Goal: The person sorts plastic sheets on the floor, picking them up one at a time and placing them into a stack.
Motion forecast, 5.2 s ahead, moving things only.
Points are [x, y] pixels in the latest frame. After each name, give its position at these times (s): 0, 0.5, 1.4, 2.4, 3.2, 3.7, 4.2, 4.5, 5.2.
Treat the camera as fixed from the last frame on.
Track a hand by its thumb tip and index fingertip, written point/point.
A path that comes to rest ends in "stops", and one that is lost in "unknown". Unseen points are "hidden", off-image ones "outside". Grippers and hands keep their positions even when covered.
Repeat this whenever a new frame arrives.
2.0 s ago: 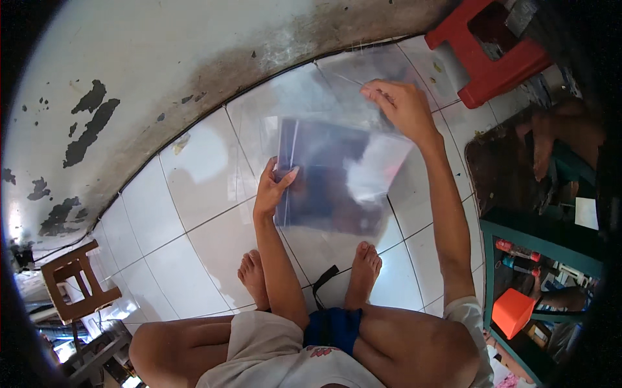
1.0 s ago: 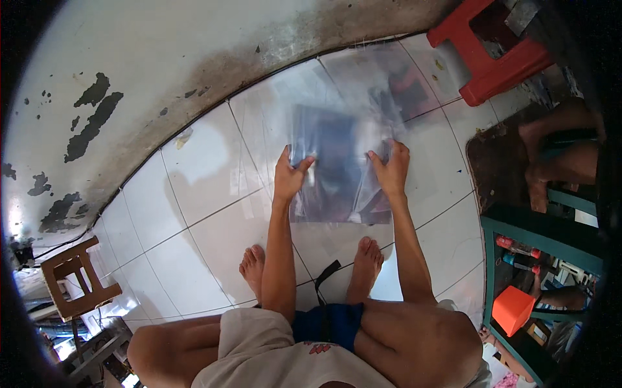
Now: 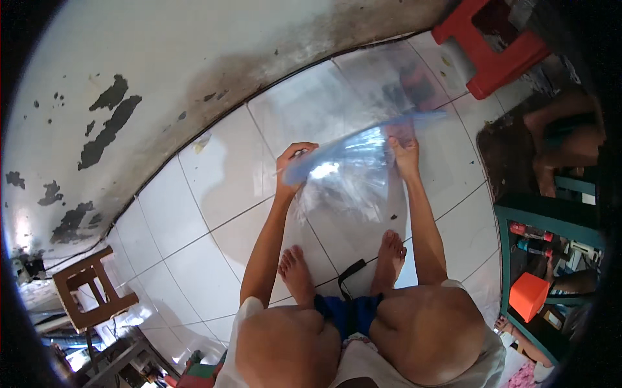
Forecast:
stack of clear plastic sheets: [350, 150] [338, 162] [213, 221] stops
bundle of clear plastic sheets: [340, 189] [340, 189] [340, 189] [339, 167] [342, 159] [302, 158] [335, 151] [432, 126] [336, 175]
left hand: [312, 155]/[307, 147] [284, 170]/[280, 162] [193, 241]/[180, 247] [290, 135]/[284, 150] [307, 153]/[301, 151] [280, 156]/[279, 148] [331, 153]/[329, 133] [384, 145]/[383, 122] [285, 165]/[275, 168]
right hand: [385, 139]/[393, 129] [381, 143]/[383, 139] [417, 97]/[427, 81] [409, 114]/[424, 96] [419, 168]/[432, 159] [404, 169]/[411, 159] [377, 149]/[368, 147] [426, 140]/[416, 137] [406, 149]/[410, 135]

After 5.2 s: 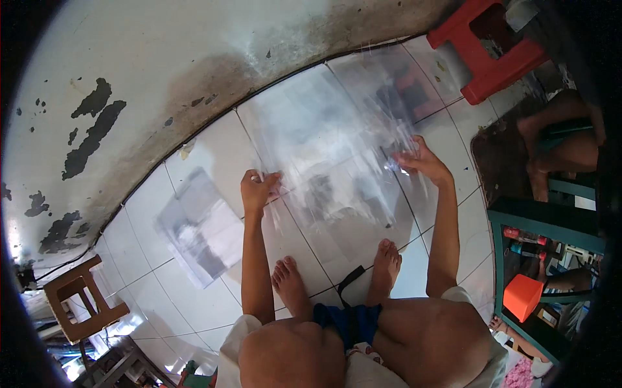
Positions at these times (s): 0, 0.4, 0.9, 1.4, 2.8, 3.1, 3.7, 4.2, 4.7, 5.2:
bundle of clear plastic sheets: [330, 179] [334, 176] [323, 169] [319, 170] [333, 135] [314, 53] [336, 116] [330, 127] [339, 139] [343, 134]
left hand: [277, 170]/[267, 172] [283, 174]/[281, 174] [251, 167]/[274, 167] [283, 175]/[277, 168] [289, 192]/[296, 183] [244, 152]/[241, 139] [265, 125]/[259, 119] [277, 137]/[274, 132] [300, 139]/[295, 133] [305, 148]/[302, 145]
right hand: [404, 153]/[407, 139] [471, 146]/[473, 111] [334, 120]/[349, 101] [330, 149]/[341, 127] [371, 127]/[368, 109] [433, 83]/[441, 55] [403, 110]/[416, 89] [384, 130]/[391, 117] [382, 130]/[390, 115] [383, 123]/[391, 112]

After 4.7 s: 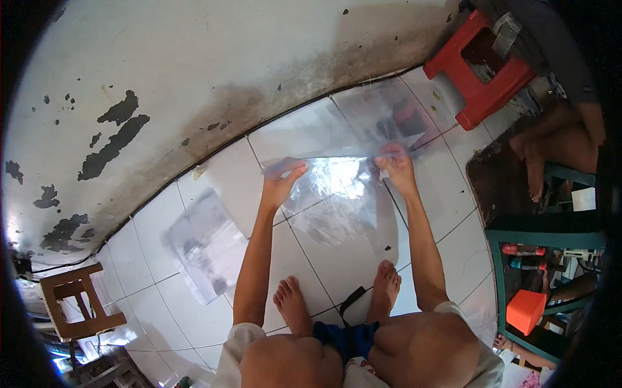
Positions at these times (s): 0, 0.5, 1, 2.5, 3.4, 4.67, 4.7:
bundle of clear plastic sheets: [340, 167] [343, 162] [377, 170] [348, 146] [314, 183] [313, 177] [312, 178]
clear plastic sheet: hidden hidden hidden hidden [398, 141] [430, 18] [433, 10]
left hand: [304, 164]/[300, 159] [309, 173]/[305, 171] [349, 168]/[340, 165] [323, 150]/[318, 150] [280, 196]/[267, 186] [283, 198]/[273, 193] [283, 198]/[272, 194]
right hand: [379, 157]/[385, 143] [379, 150]/[387, 139] [408, 177]/[414, 170] [383, 132]/[388, 126] [429, 163]/[432, 162] [418, 155]/[536, 70] [400, 121]/[538, 57]

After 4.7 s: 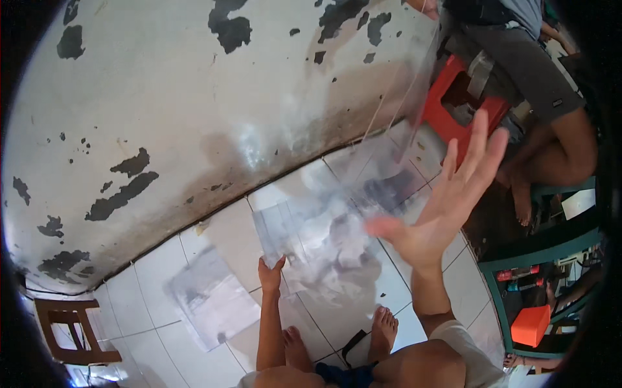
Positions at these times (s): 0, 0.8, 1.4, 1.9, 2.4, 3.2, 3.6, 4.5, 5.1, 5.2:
bundle of clear plastic sheets: [311, 236] [310, 239] [312, 239] [316, 240] [320, 213] [324, 208] [347, 226] [344, 221] [427, 210] [424, 211]
left hand: [284, 254]/[274, 250] [277, 251]/[273, 249] [278, 248]/[267, 250] [293, 239]/[283, 236] [288, 236]/[280, 224] [280, 221]/[275, 215] [322, 240]/[322, 230] [317, 245]/[310, 242] [295, 269]/[294, 269] [298, 263]/[299, 264]
right hand: [373, 201]/[496, 112] [330, 242]/[319, 210] [348, 247]/[364, 225] unknown

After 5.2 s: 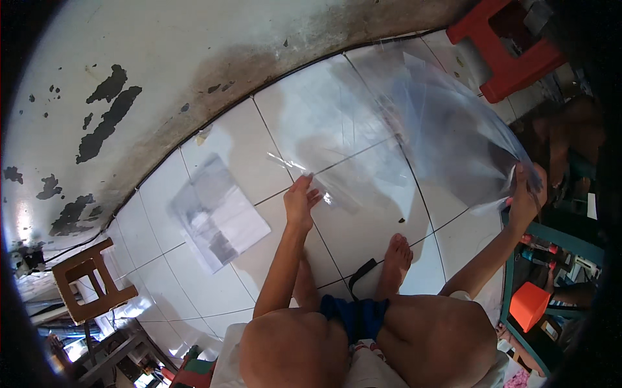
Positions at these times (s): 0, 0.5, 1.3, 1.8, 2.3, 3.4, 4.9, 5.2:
bundle of clear plastic sheets: [462, 136] [464, 144] [524, 136] [542, 144] [401, 149] [373, 113] [298, 155] [213, 210]
clear plastic sheet: [345, 167] [344, 151] [459, 109] [354, 118] [318, 161] hidden hidden hidden
left hand: [309, 173]/[311, 175] [327, 150]/[318, 152] unknown
right hand: [522, 163]/[528, 161] [527, 170]/[534, 169] [574, 174]/[578, 172] unknown

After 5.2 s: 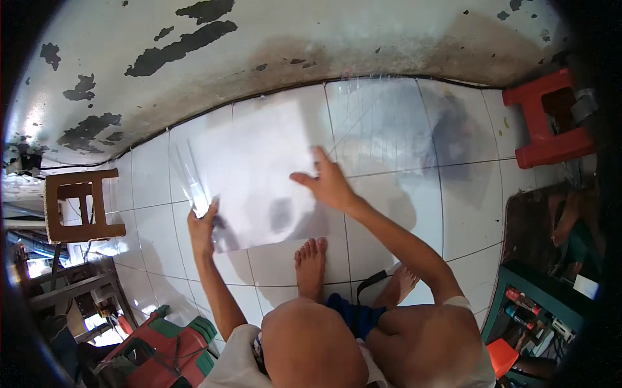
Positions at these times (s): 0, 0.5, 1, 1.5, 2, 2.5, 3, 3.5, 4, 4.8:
loose clear plastic sheets: [408, 131] [408, 131] [408, 131] [422, 131] [422, 138] [422, 144] [477, 149] [531, 134] [475, 140] [427, 148]
left hand: [218, 196]/[215, 198] [264, 167]/[245, 152] [361, 128]/[350, 123] [408, 114]/[405, 109] [441, 140]/[432, 136] [352, 113]/[326, 108] [396, 142]/[380, 116] [399, 147]/[392, 123] [402, 148]/[396, 126] [375, 122]/[357, 121]
right hand: [300, 176]/[311, 151] [467, 160]/[478, 157] [466, 160]/[485, 157] [476, 165]/[486, 172] [472, 165]/[485, 172] [476, 162]/[481, 159] [520, 147]/[523, 144] unknown

